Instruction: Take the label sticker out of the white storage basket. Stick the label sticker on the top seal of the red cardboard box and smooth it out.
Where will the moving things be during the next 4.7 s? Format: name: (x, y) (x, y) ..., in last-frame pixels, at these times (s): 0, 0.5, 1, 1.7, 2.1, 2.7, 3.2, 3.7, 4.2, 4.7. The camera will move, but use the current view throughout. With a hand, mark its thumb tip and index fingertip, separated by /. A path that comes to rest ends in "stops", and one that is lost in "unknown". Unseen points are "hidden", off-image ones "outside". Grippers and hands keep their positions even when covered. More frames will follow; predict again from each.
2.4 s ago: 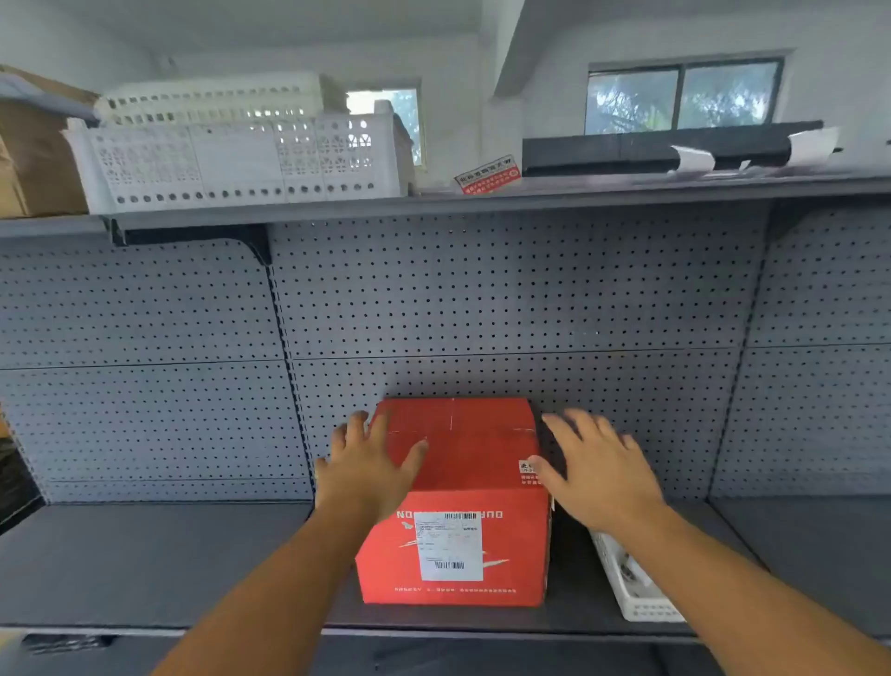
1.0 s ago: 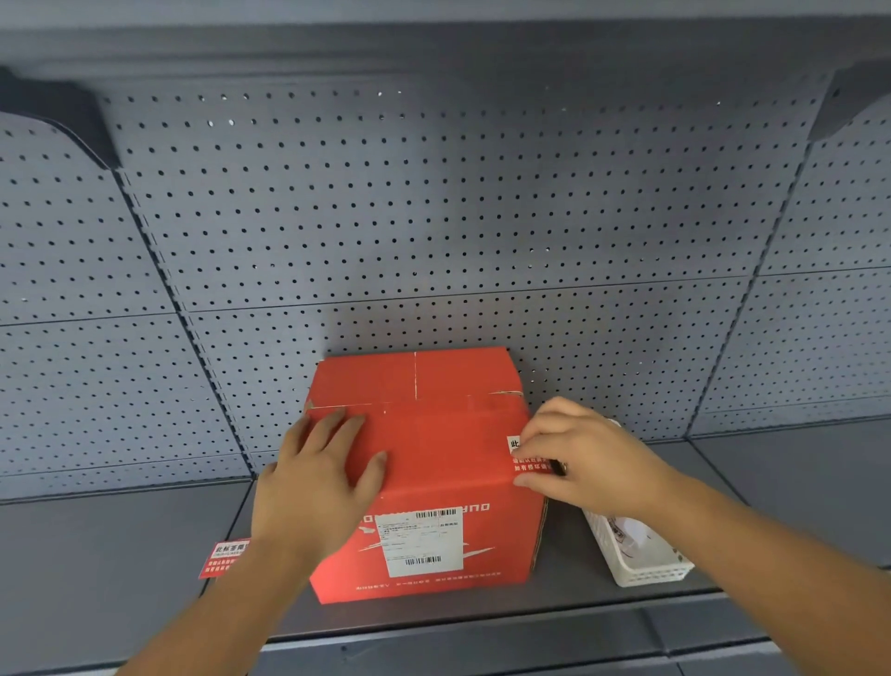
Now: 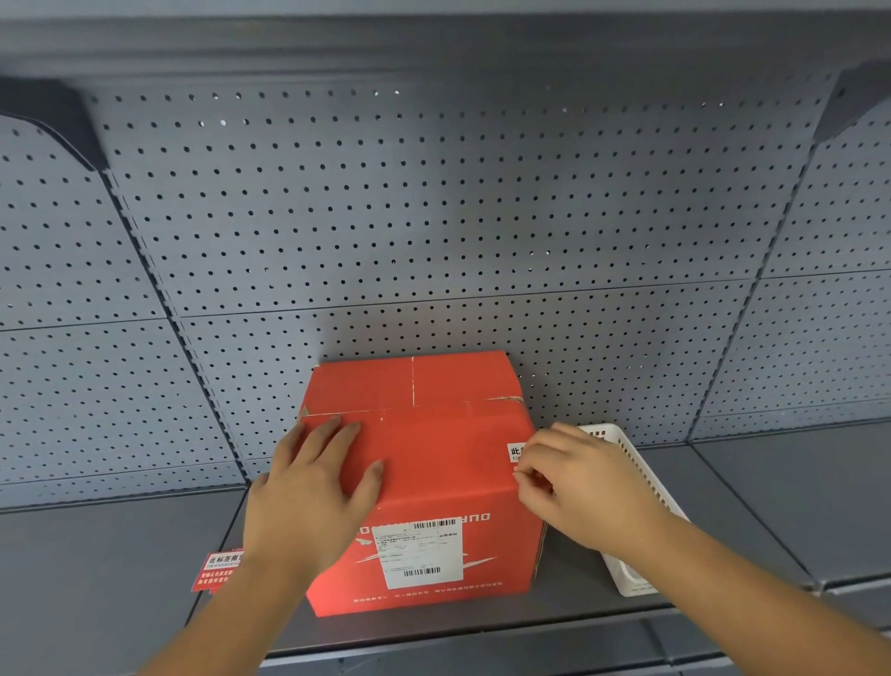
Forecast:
red and white label sticker: (519, 456) (529, 454) (558, 451) (579, 467) (597, 481) (571, 405) (460, 372) (412, 368) (415, 369) (416, 397)
left hand: (381, 461)/(357, 424) (381, 462)/(358, 426) (380, 463)/(359, 426) (377, 465)/(358, 427) (378, 464)/(359, 427) (422, 449)/(427, 437) (455, 367)/(455, 384) (383, 355)/(389, 362) (386, 360)/(377, 382) (388, 385)/(372, 407)
right hand: (526, 473)/(536, 486) (544, 460)/(548, 474) (581, 459)/(578, 471) (614, 473)/(607, 490) (633, 476)/(627, 486) (588, 402)/(585, 403) (462, 392)/(465, 396) (440, 355)/(440, 356) (439, 351)/(443, 377) (435, 379)/(454, 401)

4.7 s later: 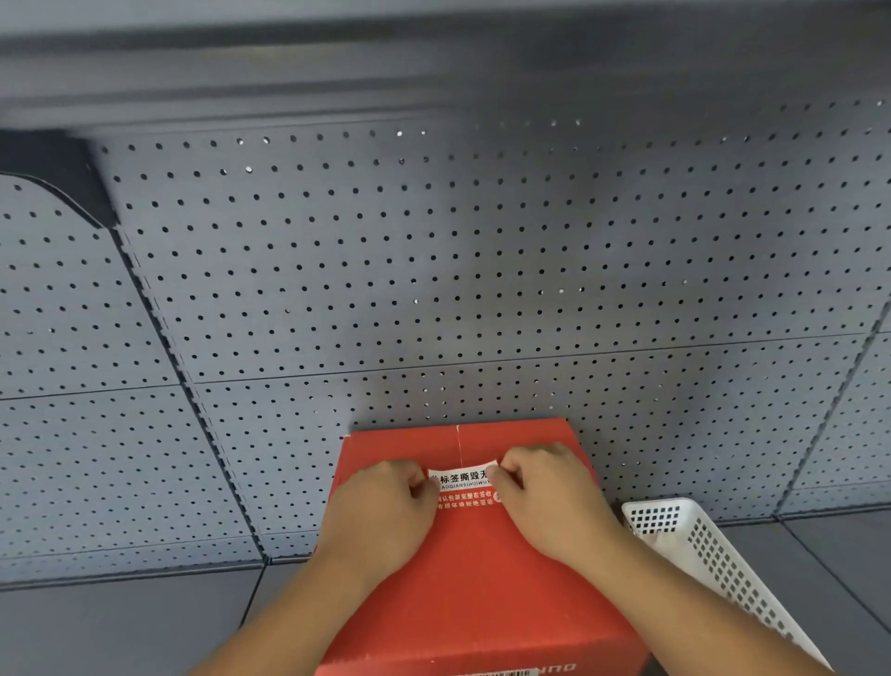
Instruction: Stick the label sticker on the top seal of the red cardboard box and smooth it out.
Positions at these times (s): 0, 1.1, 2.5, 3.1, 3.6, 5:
red and white label sticker: (466, 486) (466, 493) (475, 494) (465, 498) (464, 492) (467, 517)
left hand: (433, 474)/(414, 502) (430, 490)/(433, 482) (487, 639)/(462, 467) (508, 655)/(452, 500) (512, 660)/(462, 480) (502, 662)/(443, 528)
right hand: (490, 465)/(514, 493) (498, 472)/(497, 471) (502, 533)/(494, 469) (499, 565)/(490, 481) (466, 558)/(464, 484) (516, 595)/(516, 516)

